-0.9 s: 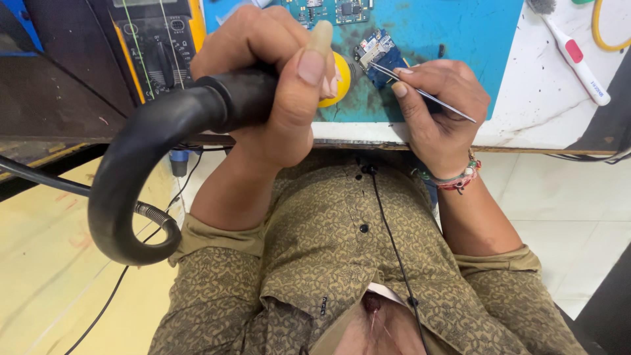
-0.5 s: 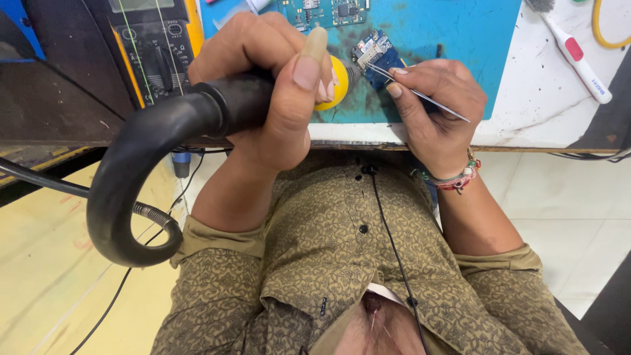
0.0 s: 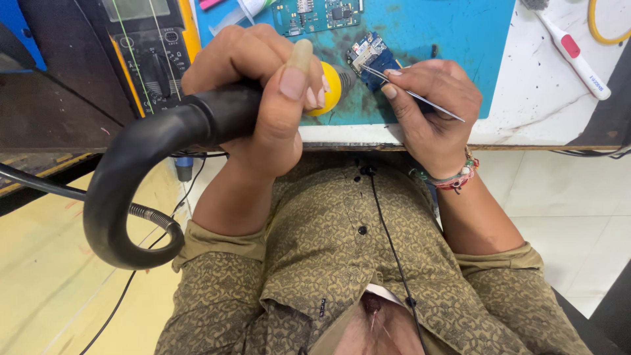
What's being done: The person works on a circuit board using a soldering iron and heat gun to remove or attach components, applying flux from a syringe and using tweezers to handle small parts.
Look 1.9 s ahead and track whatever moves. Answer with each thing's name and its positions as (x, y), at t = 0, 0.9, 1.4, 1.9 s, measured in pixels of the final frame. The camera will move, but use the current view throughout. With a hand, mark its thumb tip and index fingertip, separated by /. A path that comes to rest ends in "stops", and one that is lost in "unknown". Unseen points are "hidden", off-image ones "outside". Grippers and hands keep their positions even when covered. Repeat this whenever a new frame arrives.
black and yellow heat gun: (242, 108) (252, 70) outside outside
metal tweezers: (413, 95) (436, 86) (449, 97) (435, 100)
small blue circuit board: (374, 60) (385, 66) (389, 67) (392, 64)
left hand: (295, 67)/(282, 85) (319, 15)/(308, 47) outside outside
right hand: (388, 84)/(394, 78) (411, 75)/(421, 66) (419, 81)/(429, 78) (410, 84)/(420, 78)

